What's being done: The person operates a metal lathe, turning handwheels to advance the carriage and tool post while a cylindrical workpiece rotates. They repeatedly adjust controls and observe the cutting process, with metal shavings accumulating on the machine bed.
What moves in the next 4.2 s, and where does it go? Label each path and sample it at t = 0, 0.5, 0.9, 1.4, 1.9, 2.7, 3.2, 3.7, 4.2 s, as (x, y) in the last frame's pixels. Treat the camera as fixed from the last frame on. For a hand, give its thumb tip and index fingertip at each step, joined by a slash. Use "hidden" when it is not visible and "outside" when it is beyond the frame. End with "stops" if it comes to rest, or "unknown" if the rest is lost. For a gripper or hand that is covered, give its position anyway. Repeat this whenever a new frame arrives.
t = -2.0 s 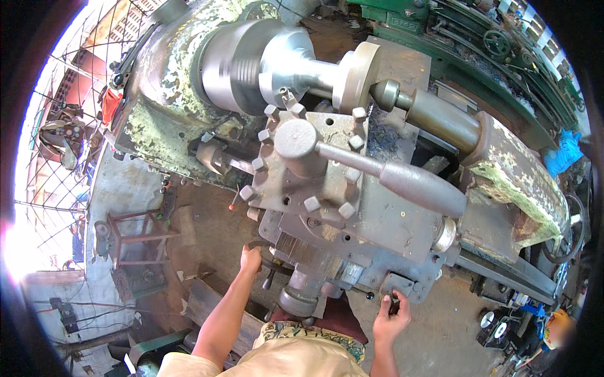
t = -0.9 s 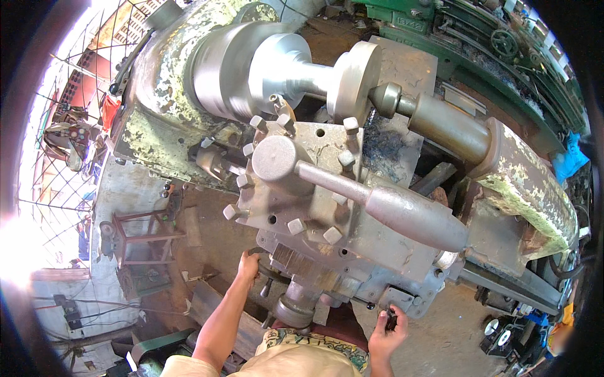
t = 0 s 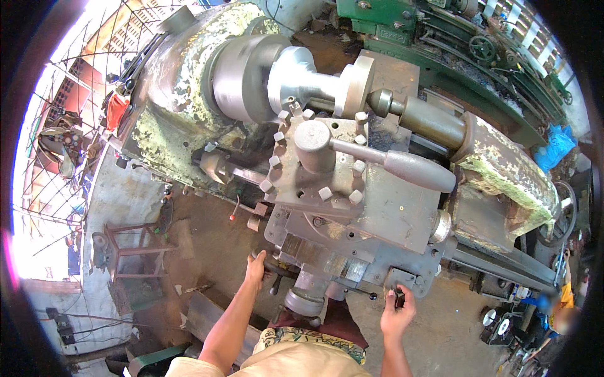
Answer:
spoked carriage handwheel: (276, 267) (287, 264) (300, 266) (295, 267) (290, 265) (293, 267) (291, 268) (286, 266) (286, 263)
orange-tipped control lever: (399, 298) (394, 314) stops
left hand: (264, 252)/(260, 253) (303, 287)/(307, 287) (313, 274)/(314, 268) (274, 267)/(269, 267) (256, 255)/(258, 252) (280, 259)/(259, 253) (273, 255)/(269, 254) (276, 257)/(253, 254) (282, 270)/(252, 251)
right hand: (391, 293)/(398, 289) (321, 318)/(341, 302) (301, 313)/(341, 300) (300, 305)/(344, 298) (323, 314)/(336, 293) (319, 311)/(334, 291) (391, 296)/(386, 297) (387, 284)/(378, 292) (381, 282)/(374, 284)

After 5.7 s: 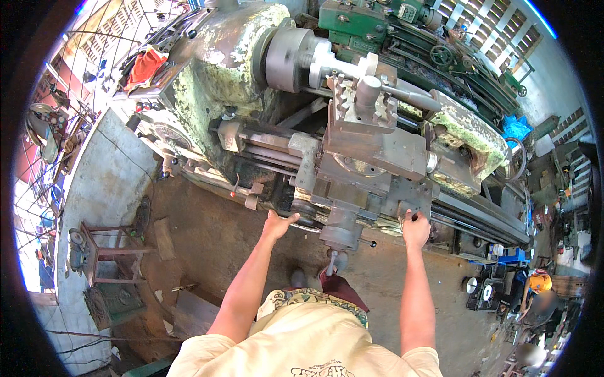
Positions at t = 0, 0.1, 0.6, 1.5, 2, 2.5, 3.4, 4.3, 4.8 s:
orange-tipped control lever: (414, 217) (414, 217) (415, 216) (415, 215) (414, 215) (414, 215) (396, 214) (397, 210) (405, 205)
right hand: (409, 211)/(413, 219) (410, 211)/(413, 220) (411, 211)/(414, 219) (410, 210)/(413, 218) (411, 209)/(414, 216) (410, 210)/(413, 216) (397, 212)/(400, 215) (399, 210)/(402, 213) (403, 206)/(407, 211)

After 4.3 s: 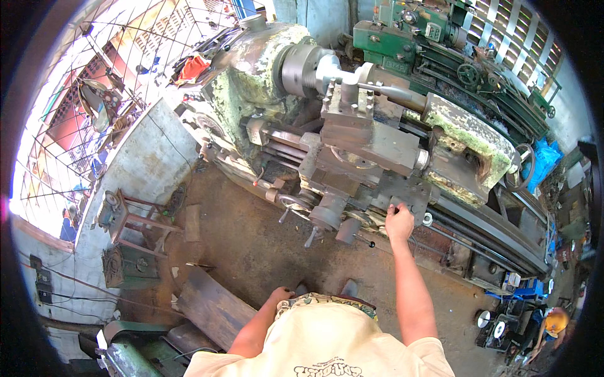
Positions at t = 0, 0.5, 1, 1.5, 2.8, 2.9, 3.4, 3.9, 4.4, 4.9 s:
orange-tipped control lever: (395, 210) (410, 208) (413, 209) (408, 210) (399, 211) (399, 211) (406, 218) (413, 224) (413, 224) (405, 214)
left hand: (294, 293)/(288, 291) (277, 302)/(270, 299) (268, 314)/(262, 311) (287, 304)/(281, 303) (299, 314)/(295, 315) (298, 314)/(294, 315) (275, 309)/(271, 307) (267, 306)/(263, 304) (278, 298)/(274, 294) (275, 308)/(271, 307)
right hand: (392, 206)/(396, 210) (397, 203)/(402, 209) (401, 203)/(405, 208) (403, 204)/(404, 209) (396, 210)/(397, 211) (396, 210)/(398, 211) (396, 225)/(402, 216) (358, 341)/(362, 340) (378, 327)/(378, 327) (399, 208)/(401, 205)

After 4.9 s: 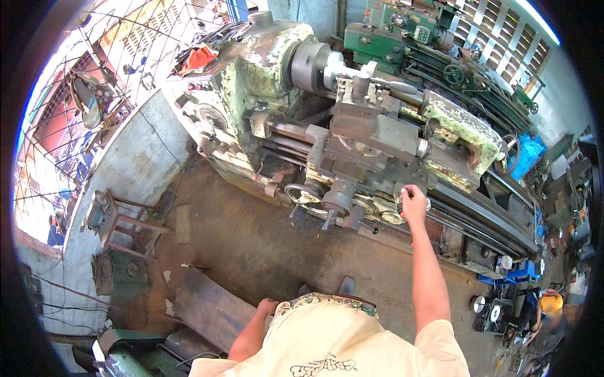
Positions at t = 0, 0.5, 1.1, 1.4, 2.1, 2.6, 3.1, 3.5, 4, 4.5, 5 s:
orange-tipped control lever: (405, 201) (393, 202) (407, 197) (406, 197) (406, 182) (389, 200) (401, 214) stops
left hand: (279, 303)/(275, 303) (297, 314)/(292, 319) (335, 355)/(335, 359) outside/(365, 376) (387, 375)/(386, 376) (320, 358)/(321, 357) (312, 353)/(311, 351) (342, 352)/(341, 352) (384, 313)/(381, 313) (386, 308)/(381, 308) (379, 321)/(373, 324)
right hand: (404, 192)/(405, 190) (388, 198)/(392, 195) (393, 199)/(396, 195) (393, 201)/(395, 197) (393, 189)/(395, 186) (385, 199)/(386, 196) (403, 298)/(403, 289) (440, 332)/(440, 331) (441, 339)/(440, 339) (428, 356)/(427, 357) (458, 318)/(455, 318)

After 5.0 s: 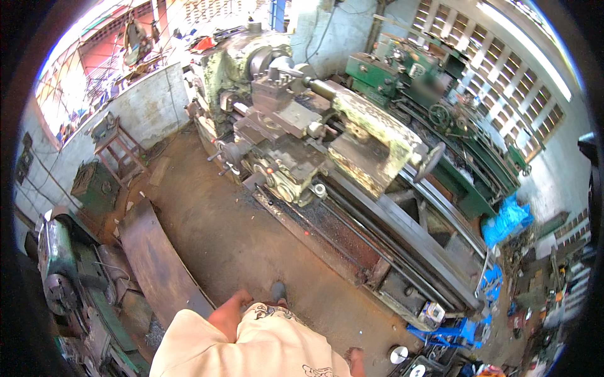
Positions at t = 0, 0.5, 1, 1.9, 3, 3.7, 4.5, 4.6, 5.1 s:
left hand: (255, 299)/(251, 301) (258, 284)/(255, 279) (251, 297)/(248, 302) (278, 293)/(274, 292) (287, 324)/(283, 323) (282, 325)/(279, 326) (277, 325)/(275, 327) (278, 322)/(275, 324) (266, 299)/(262, 299)
right hand: (350, 347)/(348, 346) (342, 259)/(345, 253) (424, 144)/(428, 137) (429, 139)/(434, 137) (431, 143)/(438, 140) stops

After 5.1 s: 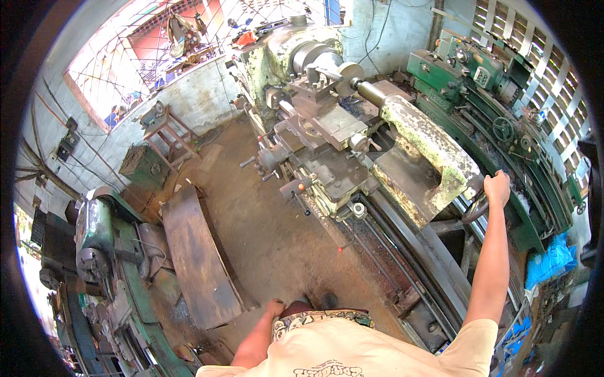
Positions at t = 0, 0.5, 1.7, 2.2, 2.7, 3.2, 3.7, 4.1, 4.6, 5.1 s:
orange-tipped control lever: (302, 187) (302, 187) (302, 187) (302, 187) (302, 187) (302, 187) (308, 179) stops
dark tailstock handwheel: (480, 203) (482, 206) (484, 206) (484, 206) (484, 206) (484, 205) (481, 208) (482, 207) (493, 204) (502, 204)
left hand: (287, 306)/(284, 304) (271, 311)/(269, 310) (275, 302)/(272, 304) (275, 302)/(272, 301) (277, 303)/(274, 301) (301, 217)/(296, 207) (311, 188)/(307, 180) (309, 187)/(306, 182) (313, 186)/(307, 180) (315, 186)/(310, 177)
right hand: (491, 176)/(498, 174) (495, 180)/(509, 177) (498, 181)/(511, 177) (499, 182)/(511, 177) (499, 181)/(510, 178) (499, 182)/(510, 177) (498, 182)/(510, 177) (498, 182)/(511, 177) (502, 176)/(509, 183) (510, 176)/(514, 185)

